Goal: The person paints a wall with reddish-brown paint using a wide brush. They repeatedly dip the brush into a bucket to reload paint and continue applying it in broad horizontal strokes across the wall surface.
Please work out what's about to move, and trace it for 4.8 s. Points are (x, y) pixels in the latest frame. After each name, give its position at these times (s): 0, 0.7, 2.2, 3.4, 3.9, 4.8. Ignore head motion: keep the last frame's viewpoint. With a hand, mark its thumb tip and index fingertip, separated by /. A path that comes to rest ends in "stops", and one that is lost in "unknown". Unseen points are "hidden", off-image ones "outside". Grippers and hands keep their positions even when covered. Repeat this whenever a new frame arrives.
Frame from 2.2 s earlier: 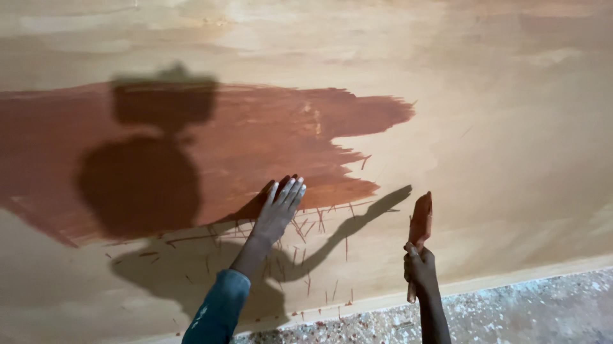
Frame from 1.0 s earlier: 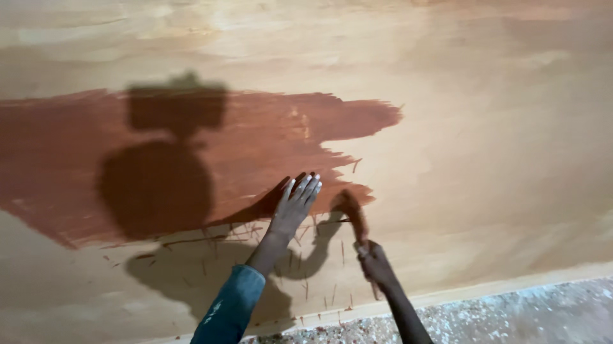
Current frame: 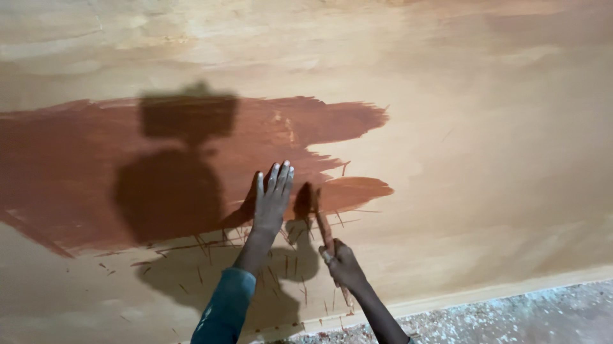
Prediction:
wide paintbrush: (325, 232) (416, 213) (409, 211) (395, 205) (366, 203) (351, 190)
left hand: (275, 198)/(289, 168) (286, 193)/(297, 161) (283, 188)/(291, 150) (309, 199)/(291, 158) (309, 206)/(295, 153) (290, 191)/(281, 146)
right hand: (321, 248)/(325, 254) (408, 225)/(410, 236) (406, 219)/(397, 231) (398, 216)/(389, 231) (366, 211)/(356, 223) (355, 199)/(350, 212)

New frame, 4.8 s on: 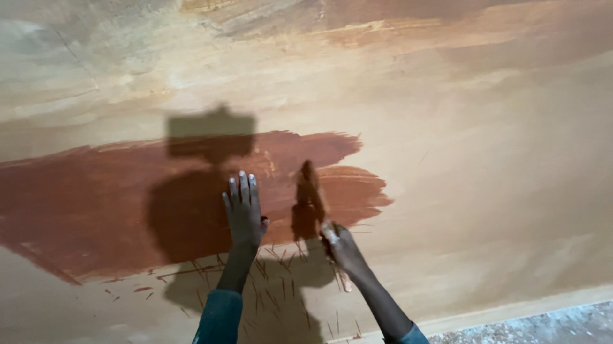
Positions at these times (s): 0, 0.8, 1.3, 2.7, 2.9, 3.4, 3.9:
wide paintbrush: (322, 216) (316, 235) (318, 257) (384, 240) (390, 261) (383, 198) (371, 167)
left hand: (266, 220)/(250, 177) (264, 220)/(254, 174) (264, 223)/(259, 185) (318, 190)/(302, 144) (312, 195)/(295, 150) (310, 194)/(292, 147) (330, 183)/(318, 131)
right hand: (325, 225)/(323, 238) (317, 248)/(320, 253) (326, 270)/(325, 272) (389, 248)/(386, 261) (394, 267)/(391, 285) (389, 208)/(383, 223) (373, 176)/(374, 190)

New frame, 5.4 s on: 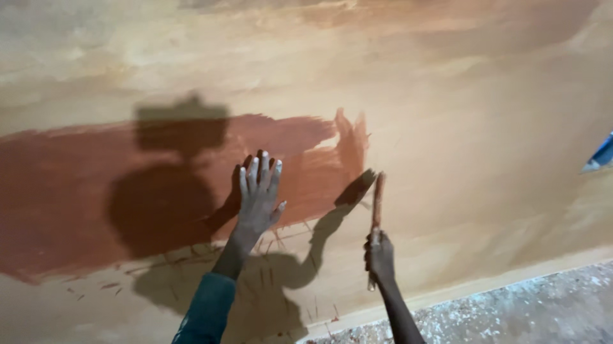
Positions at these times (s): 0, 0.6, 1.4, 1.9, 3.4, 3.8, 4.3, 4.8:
wide paintbrush: (376, 220) (269, 261) (371, 221) (320, 212) (165, 159) (326, 156) (337, 168) (342, 169)
left hand: (285, 202)/(277, 162) (300, 204)/(286, 168) (308, 201)/(296, 162) (261, 151)/(226, 123) (98, 121)/(72, 103) (230, 126)/(221, 113) (288, 124)/(281, 105) (311, 140)/(304, 118)
right hand: (376, 229)/(368, 240) (282, 265)/(281, 275) (375, 221)/(366, 236) (327, 229)/(326, 235) (172, 167)/(190, 162) (323, 165)/(330, 169) (336, 178)/(337, 183) (348, 180)/(350, 190)

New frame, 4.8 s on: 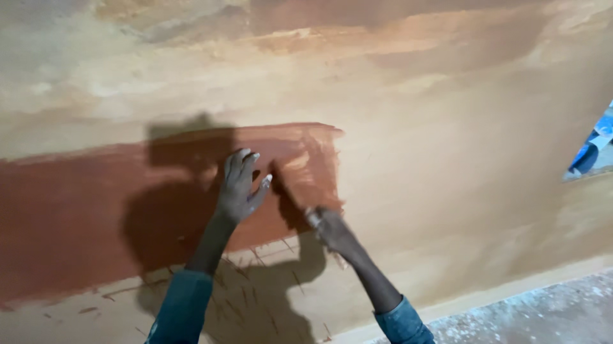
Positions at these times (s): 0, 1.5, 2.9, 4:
wide paintbrush: (305, 203) (354, 233) (356, 224) (391, 160)
left hand: (265, 176)/(255, 155) (324, 196)/(307, 164) (315, 210)/(302, 185) (324, 221)/(309, 196)
right hand: (311, 214)/(315, 224) (360, 252)/(364, 253) (358, 244)/(367, 239) (395, 179)/(399, 181)

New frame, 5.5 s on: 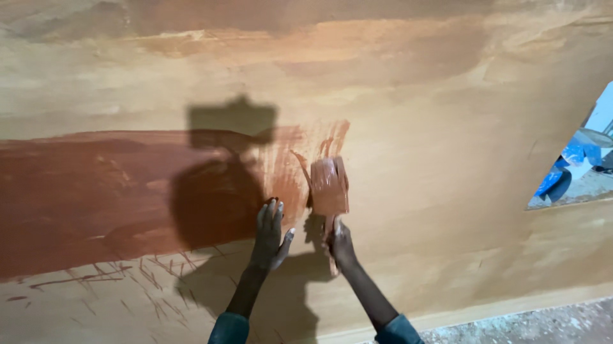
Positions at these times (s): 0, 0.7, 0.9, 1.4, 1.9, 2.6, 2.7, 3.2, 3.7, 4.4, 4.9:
wide paintbrush: (330, 203) (335, 234) (334, 193) (337, 166) (336, 242) (405, 159) (398, 164) (237, 200) (306, 210) (272, 268) outside
left hand: (292, 229)/(281, 203) (296, 226)/(281, 197) (294, 225)/(281, 194) (299, 223)/(286, 190) (310, 216)/(310, 184) (288, 217)/(280, 184) (280, 213)/(265, 181) (200, 209)/(182, 185) (216, 200)/(209, 176) (198, 284)/(187, 265) outside
right hand: (339, 218)/(327, 230) (337, 243)/(332, 249) (339, 210)/(336, 210) (332, 188)/(343, 179) (345, 259)/(351, 255) (387, 184)/(402, 176) (376, 190)/(401, 171) (233, 230)/(237, 204) (296, 233)/(299, 224) (276, 296)/(274, 279) outside

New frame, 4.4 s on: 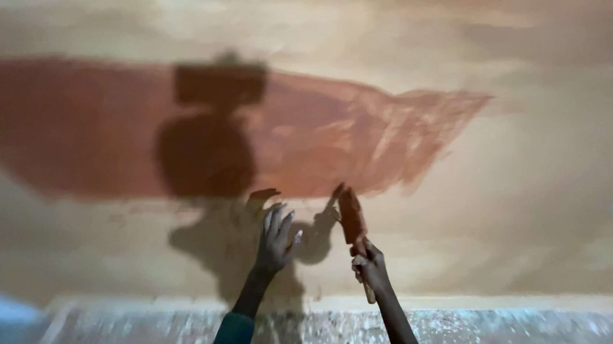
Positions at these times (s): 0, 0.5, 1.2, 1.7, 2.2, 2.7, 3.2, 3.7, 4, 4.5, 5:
wide paintbrush: (355, 232) outside outside outside outside outside outside outside outside outside outside
left hand: (297, 234)/(291, 214) outside outside outside outside outside outside outside outside outside outside
right hand: (358, 260)/(356, 243) outside outside outside outside outside outside outside outside outside outside

